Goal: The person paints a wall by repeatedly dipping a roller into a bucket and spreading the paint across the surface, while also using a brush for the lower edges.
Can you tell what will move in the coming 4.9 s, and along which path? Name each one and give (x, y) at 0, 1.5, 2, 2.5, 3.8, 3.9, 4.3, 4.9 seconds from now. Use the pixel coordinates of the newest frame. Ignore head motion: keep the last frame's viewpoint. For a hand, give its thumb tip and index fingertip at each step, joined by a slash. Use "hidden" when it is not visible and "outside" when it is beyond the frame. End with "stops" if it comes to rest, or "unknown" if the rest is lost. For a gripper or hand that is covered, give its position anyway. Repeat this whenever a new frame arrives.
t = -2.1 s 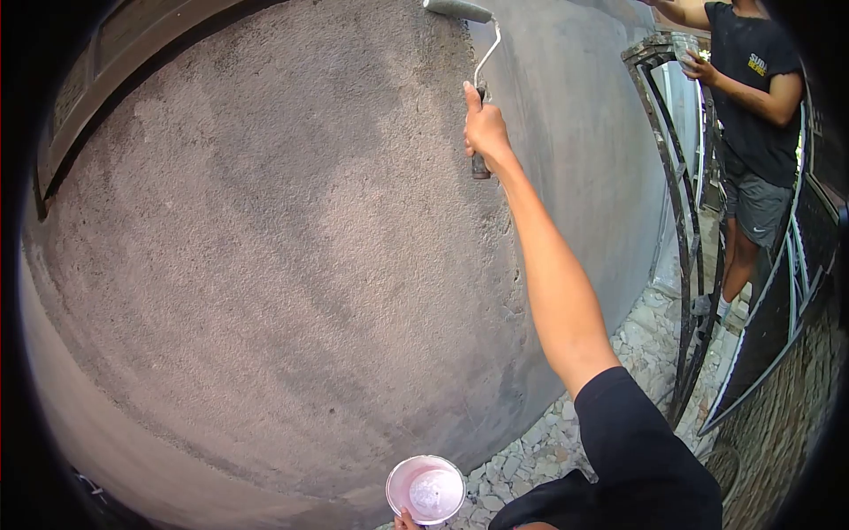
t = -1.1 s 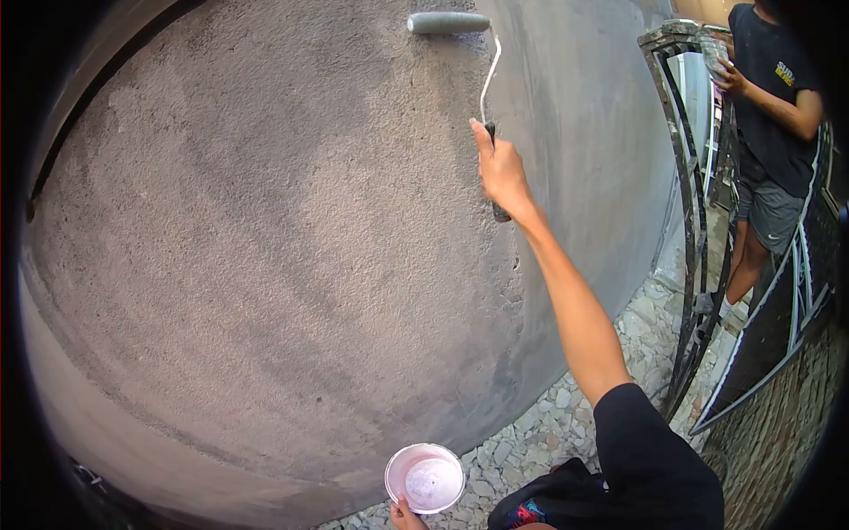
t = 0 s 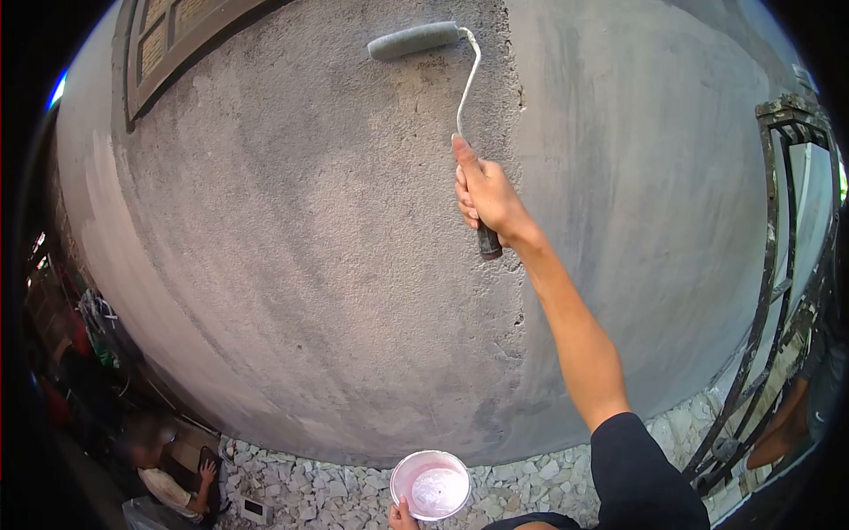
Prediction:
small paint roller with black handle: (467, 90) (445, 126) (522, 383) (435, 442) (321, 513) (319, 512) (320, 511) (327, 509)
small white plastic paint bucket: (430, 485) (360, 473) (381, 502) (339, 491) (305, 501) (304, 499) (306, 497) (314, 495)
left hand: (401, 502)/(411, 501) (331, 481)/(338, 490) (354, 515)/outside (315, 503)/(317, 519) (286, 502)/(287, 516) (284, 502)/(285, 516) (285, 500)/(286, 515) (291, 495)/(290, 510)
right hand: (460, 142)/(470, 188) (444, 186)/(465, 230) (519, 416)/(522, 442) (451, 482)/(467, 490) (194, 503)/(186, 491) (185, 514)/(163, 505) outside (238, 529)/outside

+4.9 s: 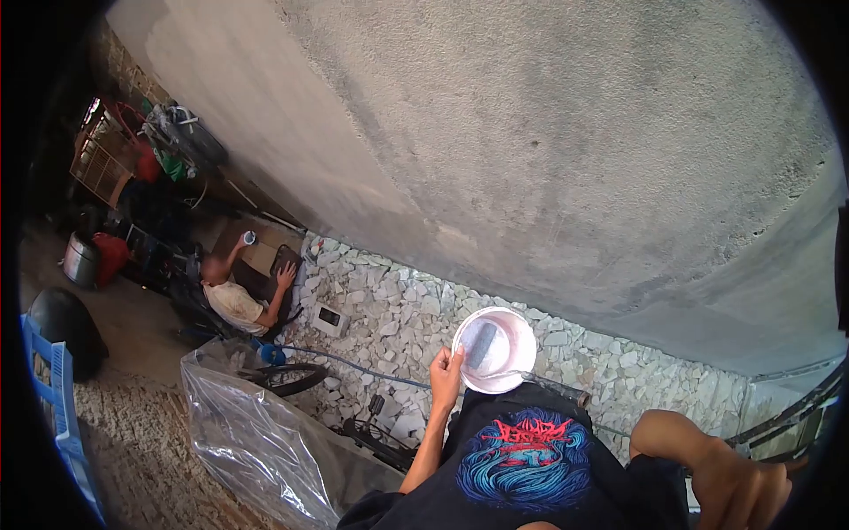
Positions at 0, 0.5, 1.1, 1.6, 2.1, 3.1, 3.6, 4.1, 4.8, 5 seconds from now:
small paint roller with black handle: (507, 372) (508, 369) (508, 371) (491, 362) (473, 357) (488, 379) (409, 345) (307, 299) (306, 288) (302, 284)
small white plastic paint bucket: (494, 350) (498, 346) (498, 347) (479, 339) (460, 327) (470, 354) (420, 334) (336, 299) (339, 288) (339, 283)
left hand: (460, 348)/(452, 368) (464, 345)/(453, 363) (463, 345)/(455, 363) (448, 340)/(439, 360) (428, 332)/(425, 354) (437, 371)/(442, 390) (387, 350)/(397, 353) (310, 310)/(316, 318) (317, 292)/(313, 307) (318, 287)/(314, 302)

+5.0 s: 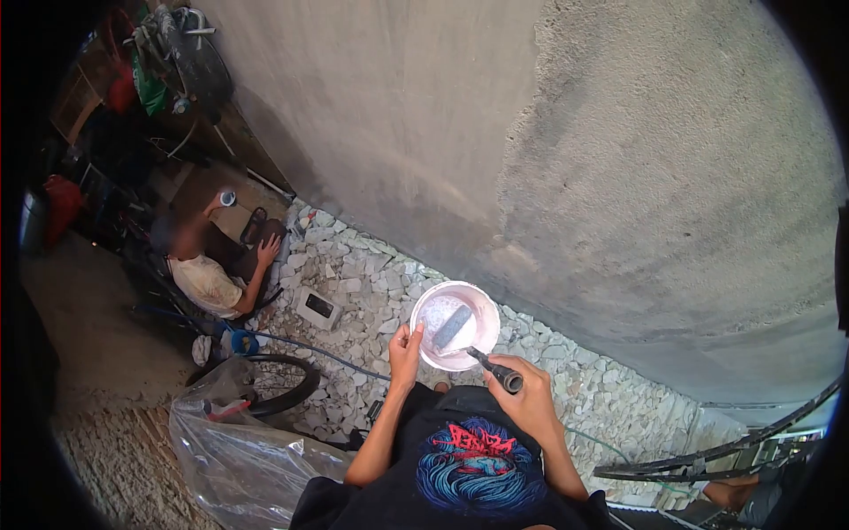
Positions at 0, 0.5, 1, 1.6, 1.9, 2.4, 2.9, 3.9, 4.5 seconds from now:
small paint roller with black handle: (460, 350) (444, 358) (426, 359) (454, 361) (497, 322) (562, 166) (565, 93) (543, 17) (553, 51)
small white plastic paint bucket: (454, 325) (441, 334) (426, 335) (436, 330) (422, 317) (405, 317) (390, 329) (372, 335) (389, 323)
left hand: (419, 325)/(411, 344) (406, 335)/(398, 354) (394, 337)/(386, 356) (404, 326)/(396, 347) (391, 319)/(393, 338) (384, 332)/(386, 343) (367, 345)/(371, 353) (356, 346)/(359, 345) (367, 341)/(369, 343)
right hand: (490, 376)/(496, 359) (479, 384)/(482, 367) (462, 384)/(464, 368) (493, 388)/(498, 371) (542, 376)/(550, 356) (575, 274)/(584, 261) (562, 197)/(558, 192) (502, 111)/(482, 115) (515, 122)/(505, 140)

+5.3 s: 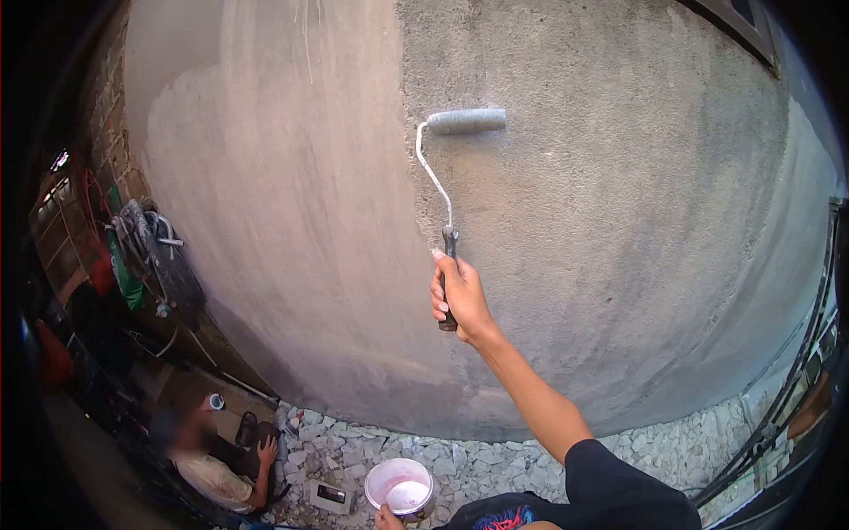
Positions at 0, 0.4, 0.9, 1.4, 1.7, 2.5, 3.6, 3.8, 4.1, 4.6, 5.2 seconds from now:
small paint roller with black handle: (438, 183) (427, 184) (426, 77) (441, 139) (432, 93) (456, 51) (462, 2) (471, 39) (475, 44) (456, 139) (479, 316)
small white plastic paint bucket: (399, 488) (394, 491) (387, 495) (395, 484) (399, 481) (379, 486) (381, 486) (384, 482) (393, 477) (396, 495) (405, 487)
left hand: (384, 506)/(388, 508) (382, 508)/(384, 507) (371, 507)/(376, 510) (336, 480)/(344, 479) (306, 466)/(316, 463) (252, 434)/(270, 425) (254, 434)/(271, 424) (253, 435)/(270, 425) (256, 436)/(272, 425) (296, 456)/(308, 462) (389, 503)/(392, 506)
right hand: (438, 253)/(442, 277) (415, 258)/(422, 280) (390, 155)/(399, 172) (441, 225)/(459, 240) (429, 184)/(448, 200) (429, 128)/(441, 146) (434, 78)/(450, 92) (459, 120)/(478, 133) (473, 126)/(492, 138) (447, 223)/(463, 239) (492, 366)/(493, 386)

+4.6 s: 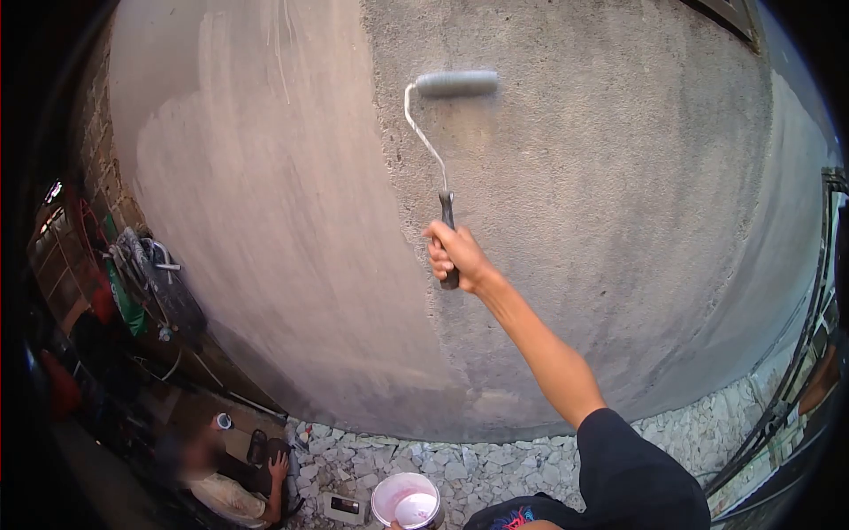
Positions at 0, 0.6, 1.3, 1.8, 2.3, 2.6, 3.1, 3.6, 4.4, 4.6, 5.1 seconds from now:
small paint roller with black handle: (430, 147) (470, 320) (448, 322) (426, 302) (420, 297) (441, 352) (478, 391) (539, 382) (535, 370) (534, 375) (552, 378)
small white plastic paint bucket: (406, 502) (413, 494) (411, 490) (404, 486) (397, 493) (400, 493) (406, 499) (431, 489) (439, 487) (439, 481) (457, 477)
left hand: (304, 470)/(316, 474) (398, 510)/(402, 513) (395, 509)/(400, 517) (388, 507)/(393, 510) (382, 514)/(388, 517) (385, 512)/(391, 519) (390, 518)/(396, 519) (412, 506)/(416, 513) (422, 504)/(427, 510) (419, 498)/(424, 505) (436, 492)/(441, 498)
right hand: (428, 231)/(445, 246) (487, 369)/(490, 389) (466, 359)/(465, 384) (447, 347)/(445, 372) (442, 345)/(439, 373) (456, 385)/(454, 409) (491, 420)/(490, 441) (549, 404)/(541, 412) (534, 389)/(535, 393) (533, 394)/(534, 398) (565, 391)/(558, 401)

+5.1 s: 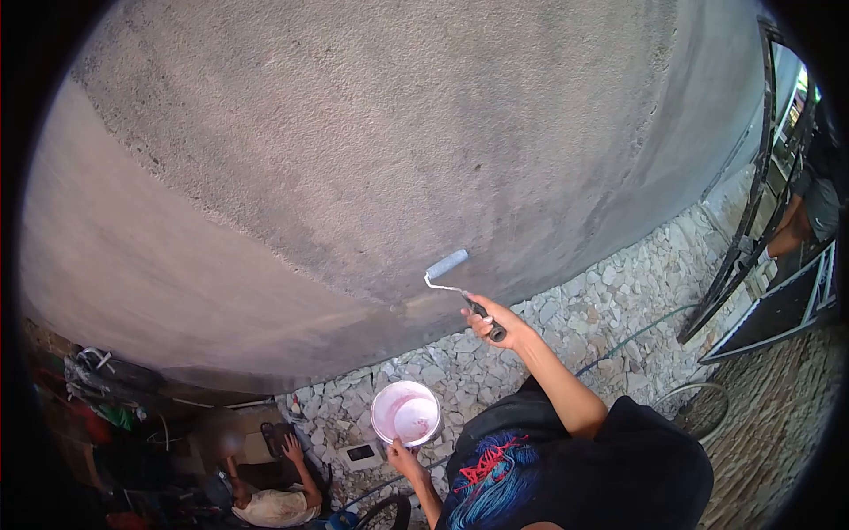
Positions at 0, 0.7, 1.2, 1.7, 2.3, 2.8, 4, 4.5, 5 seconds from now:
small paint roller with black handle: (448, 289) (497, 253) (492, 249) (486, 250) (477, 259) (476, 262) (526, 227) (535, 226) (538, 227)
small white plastic paint bucket: (406, 415) (454, 380) (451, 394) (445, 394) (435, 402) (434, 397) (459, 388) (484, 368) (491, 382)
left hand: (394, 438)/(402, 441) (447, 404)/(449, 406) (451, 423)/(453, 425) (438, 422)/(442, 426) (426, 429)/(429, 435) (421, 421)/(423, 430) (450, 415)/(451, 423) (471, 396)/(474, 404) (483, 411)/(488, 418)
right hand: (470, 299)/(466, 312) (509, 262)/(512, 271) (499, 265)/(506, 273) (492, 273)/(497, 281) (480, 270)/(486, 277) (480, 281)/(487, 286) (540, 243)/(543, 256) (547, 239)/(552, 250) (542, 244)/(547, 256)

